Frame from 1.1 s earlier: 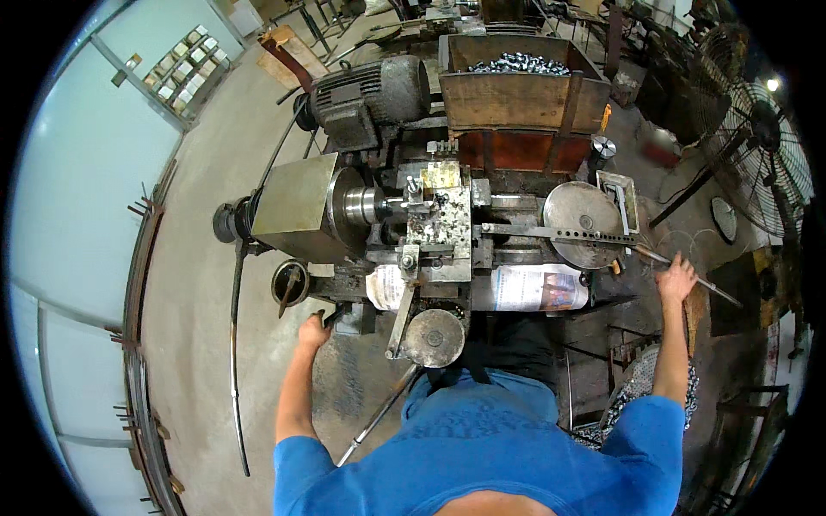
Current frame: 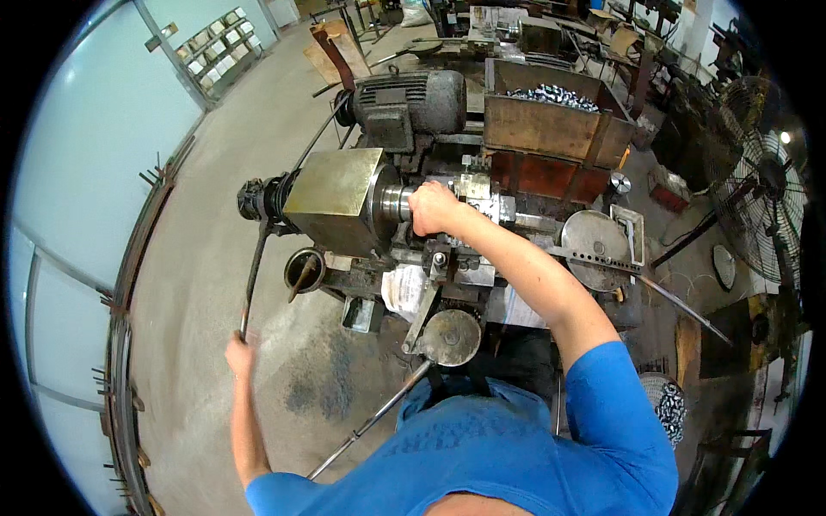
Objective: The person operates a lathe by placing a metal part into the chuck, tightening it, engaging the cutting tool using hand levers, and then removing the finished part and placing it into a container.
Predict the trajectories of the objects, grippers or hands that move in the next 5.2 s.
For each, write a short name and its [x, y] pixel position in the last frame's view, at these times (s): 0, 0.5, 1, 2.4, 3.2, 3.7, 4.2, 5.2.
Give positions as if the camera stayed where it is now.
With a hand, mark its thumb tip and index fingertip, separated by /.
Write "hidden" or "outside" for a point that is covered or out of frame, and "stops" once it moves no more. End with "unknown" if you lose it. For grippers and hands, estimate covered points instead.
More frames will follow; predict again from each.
long curved metal lever: [246, 313] [268, 316] [268, 291] [266, 353] [266, 353] [266, 353] [253, 345] [242, 307]
small shiny metal part: hidden hidden hidden [622, 367] [440, 273] hidden hidden [424, 209]
left hand: [247, 333]/[237, 335] [281, 331]/[278, 336] [281, 322]/[278, 324] [300, 296]/[292, 277] [420, 286]/[417, 283] [272, 367]/[261, 358] [251, 362]/[245, 357] [338, 322]/[336, 311]
right hand: [424, 225]/[424, 216] [461, 181]/[445, 175] [558, 128]/[558, 111] [622, 375]/[621, 368] [451, 310]/[444, 290] [433, 222]/[433, 212] [421, 212]/[430, 204] [672, 312]/[678, 289]

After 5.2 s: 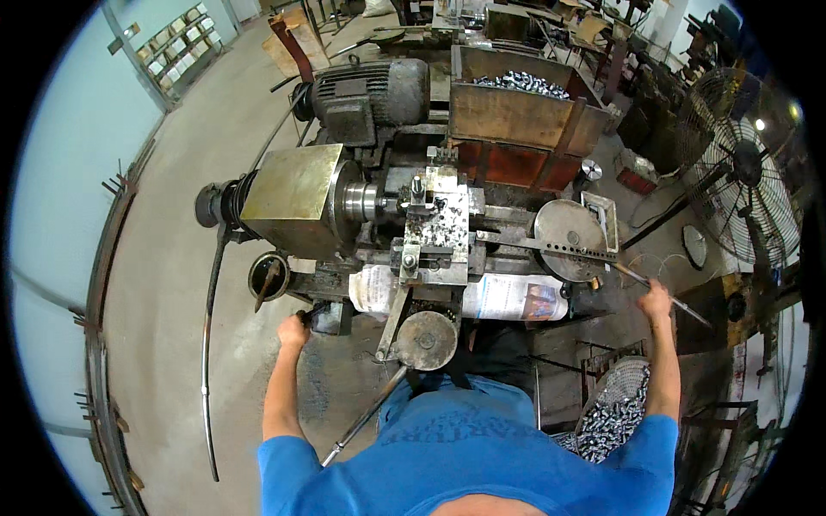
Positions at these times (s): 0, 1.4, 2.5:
left hand: [306, 326]/[303, 315] [315, 318]/[306, 313] [231, 338]/[217, 346]
right hand: [647, 298]/[652, 275] [641, 296]/[655, 281] [391, 227]/[389, 218]

